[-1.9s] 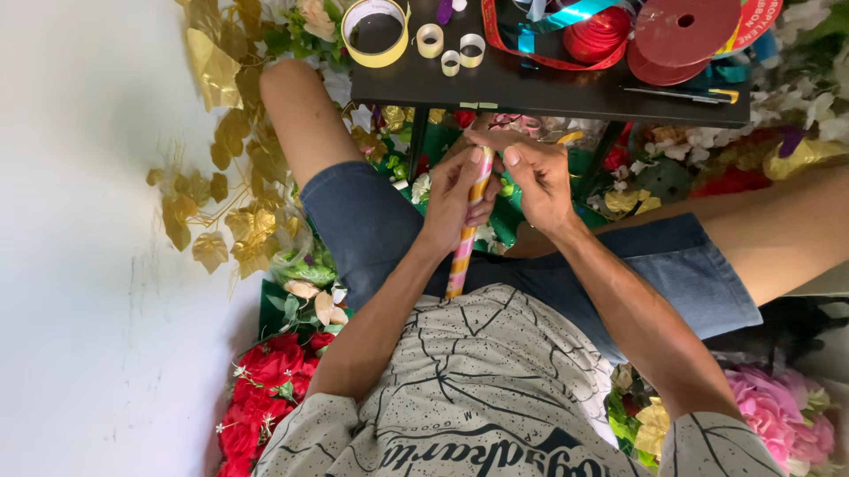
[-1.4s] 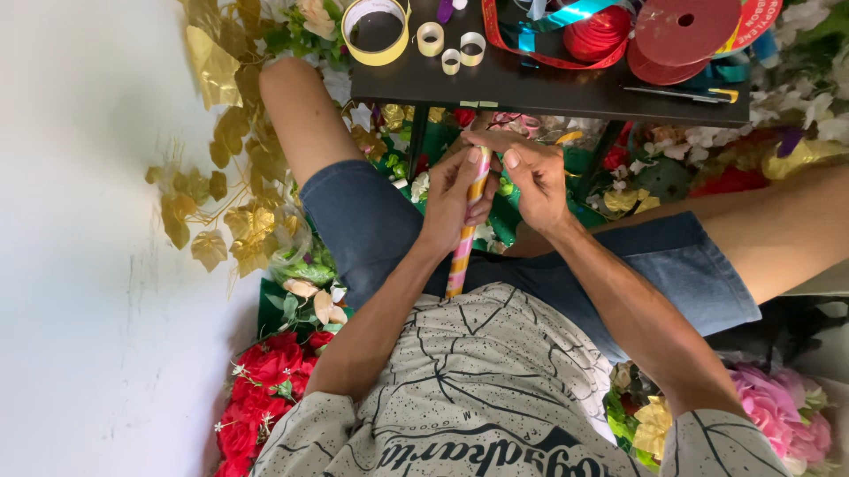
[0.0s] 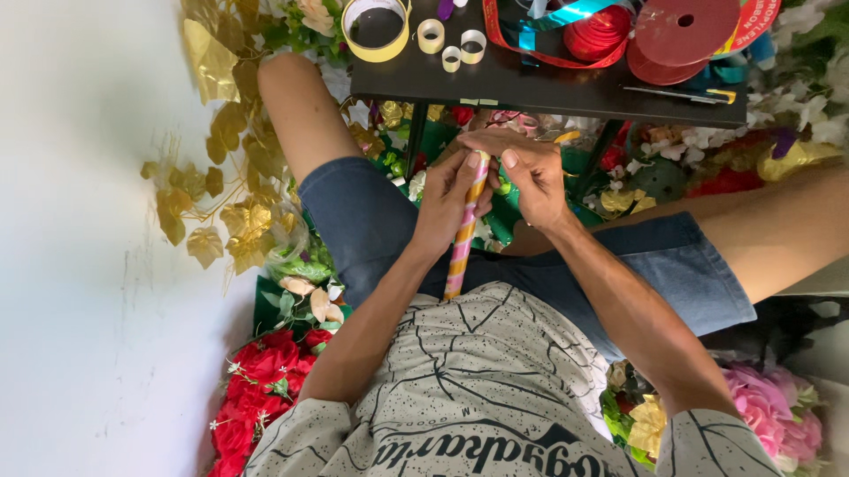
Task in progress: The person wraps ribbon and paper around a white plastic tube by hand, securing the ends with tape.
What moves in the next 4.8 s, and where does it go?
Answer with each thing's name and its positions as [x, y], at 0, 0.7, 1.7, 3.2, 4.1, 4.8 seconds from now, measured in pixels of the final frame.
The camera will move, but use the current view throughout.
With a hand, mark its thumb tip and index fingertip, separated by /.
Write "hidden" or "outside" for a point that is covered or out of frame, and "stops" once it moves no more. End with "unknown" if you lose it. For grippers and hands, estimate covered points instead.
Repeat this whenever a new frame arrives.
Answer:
pink and orange striped tube: [466, 227] [462, 222] [430, 189] [452, 211] stops
small cream tape ring: [452, 58] [452, 58] [452, 58] [470, 119] stops
left hand: [476, 156]/[496, 165] [473, 147]/[494, 157] [439, 137]/[447, 130] [473, 165]/[479, 144] [478, 163]/[471, 146] [487, 170]/[462, 141]
right hand: [507, 148]/[467, 139] [506, 147]/[468, 128] [458, 38]/[470, 38] [479, 122]/[478, 117] [477, 124]/[473, 112] [478, 122]/[473, 111]

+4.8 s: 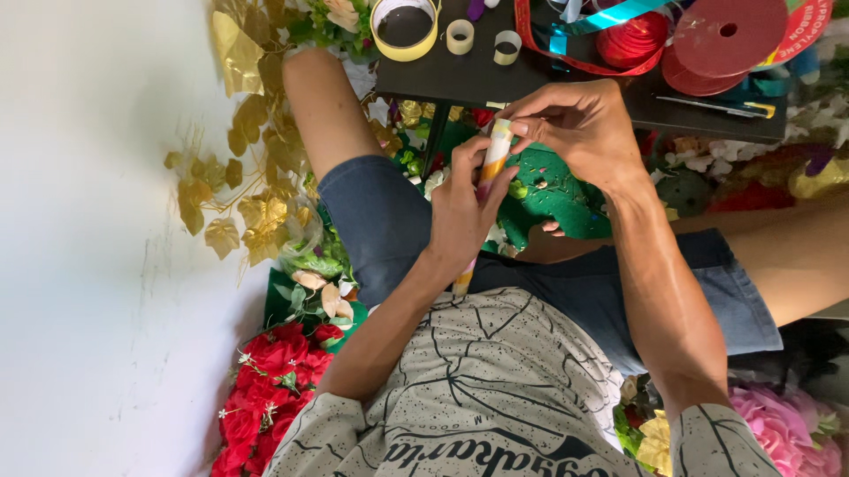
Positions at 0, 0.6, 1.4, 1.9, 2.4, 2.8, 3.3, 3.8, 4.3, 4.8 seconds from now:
left hand: [514, 176]/[490, 145] [508, 176]/[499, 150] [505, 178]/[500, 153] [508, 180]/[503, 154] [503, 177]/[499, 153] [506, 177]/[491, 152] [488, 171]/[492, 138] [485, 165]/[489, 143] stops
right hand: [509, 127]/[505, 115] [505, 130]/[503, 118] [503, 128]/[497, 125] [501, 128]/[504, 129] [499, 129]/[498, 131] [497, 130]/[499, 131] [505, 119]/[500, 124] [502, 130]/[496, 119] [498, 127]/[493, 122] [497, 131]/[489, 123]

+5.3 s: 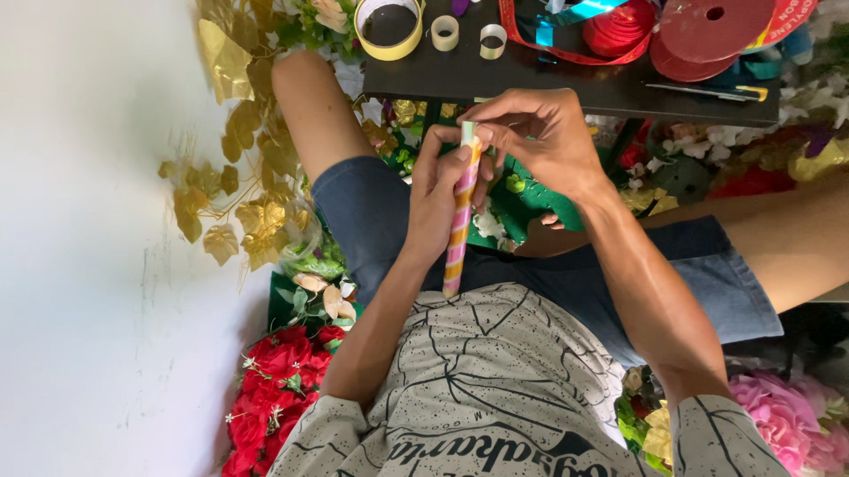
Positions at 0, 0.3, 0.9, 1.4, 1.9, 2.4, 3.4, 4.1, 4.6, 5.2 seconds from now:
left hand: [469, 148]/[470, 153] [474, 144]/[476, 152] [466, 147]/[473, 140] [461, 133]/[485, 140] [468, 142]/[491, 141] [462, 145]/[486, 155] [448, 145]/[472, 153] [447, 136]/[474, 142] [448, 147]/[475, 151] [448, 149]/[474, 157]
right hand: [475, 134]/[466, 121] [473, 130]/[470, 131] [471, 132]/[466, 129] [474, 138]/[470, 132] [475, 133]/[466, 114] [475, 132]/[458, 123] [476, 141]/[441, 128] [485, 140]/[445, 120] [478, 140]/[442, 130] [477, 143]/[442, 134]

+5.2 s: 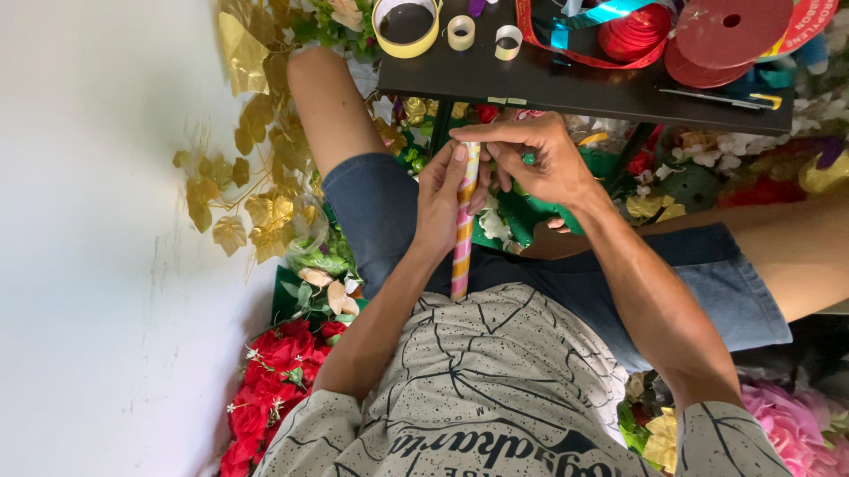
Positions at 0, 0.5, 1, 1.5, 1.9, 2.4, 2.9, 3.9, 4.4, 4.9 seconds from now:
pink and orange striped tube: [464, 221] [463, 223] [467, 220] [464, 222] [462, 225] [462, 227] [457, 214] [400, 77] [392, 91] [391, 106]
left hand: [462, 147]/[487, 156] [458, 150]/[482, 160] [464, 151]/[492, 158] [463, 153]/[489, 159] [457, 155]/[483, 163] [457, 156]/[484, 165] [448, 139]/[477, 146] [292, 41]/[320, 9] [275, 60]/[304, 36] [264, 75]/[299, 60]
right hand: [492, 142]/[458, 131] [490, 143]/[456, 131] [500, 142]/[465, 123] [504, 150]/[461, 136] [500, 154]/[462, 143] [495, 157]/[461, 147] [477, 155]/[462, 95] [480, 132]/[480, 100] [496, 113]/[475, 129] [498, 117]/[474, 137]

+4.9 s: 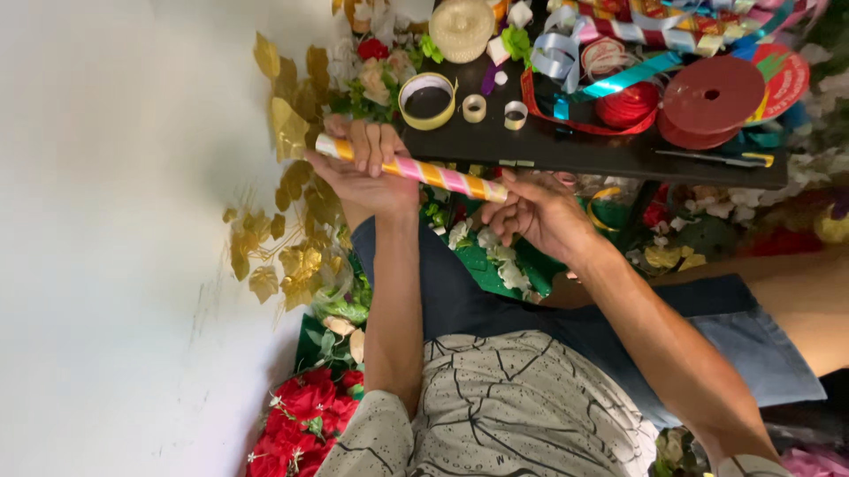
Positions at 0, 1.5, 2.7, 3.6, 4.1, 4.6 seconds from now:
pink and orange striped tube: [413, 170] [459, 151] outside [586, 49] [616, 102] [616, 102]
left hand: [309, 150]/[338, 138] [377, 124]/[413, 91] [381, 149]/[413, 139] [382, 148]/[414, 141] [318, 141]/[347, 128] [412, 211]/[418, 210]
right hand: [507, 177]/[487, 193] [517, 190]/[503, 206] [739, 3]/outside [624, 38]/[637, 26] [635, 184]/[638, 169] [588, 287]/[599, 269]

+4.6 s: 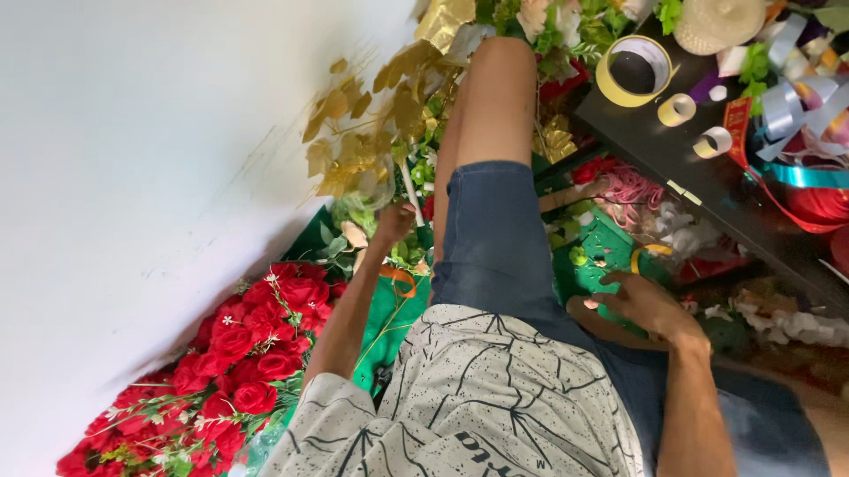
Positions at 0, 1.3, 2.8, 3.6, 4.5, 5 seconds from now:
plain white plastic tube: [411, 193] [350, 287] [506, 265] [509, 265] [516, 261] [515, 259]
pale blue satin ribbon: [785, 117] [785, 117] [572, 79] [557, 241] [618, 200] [624, 195]
left hand: [412, 212]/[418, 212] [295, 274]/[345, 266] [505, 199]/[521, 217] [539, 225]/[541, 229] [542, 220]/[534, 238] [539, 220]/[531, 234]
right hand: [591, 299]/[600, 283] [545, 298]/[539, 280] [581, 65]/[579, 70] [577, 241]/[571, 245] [751, 150]/[763, 159] [795, 145]/[802, 154]

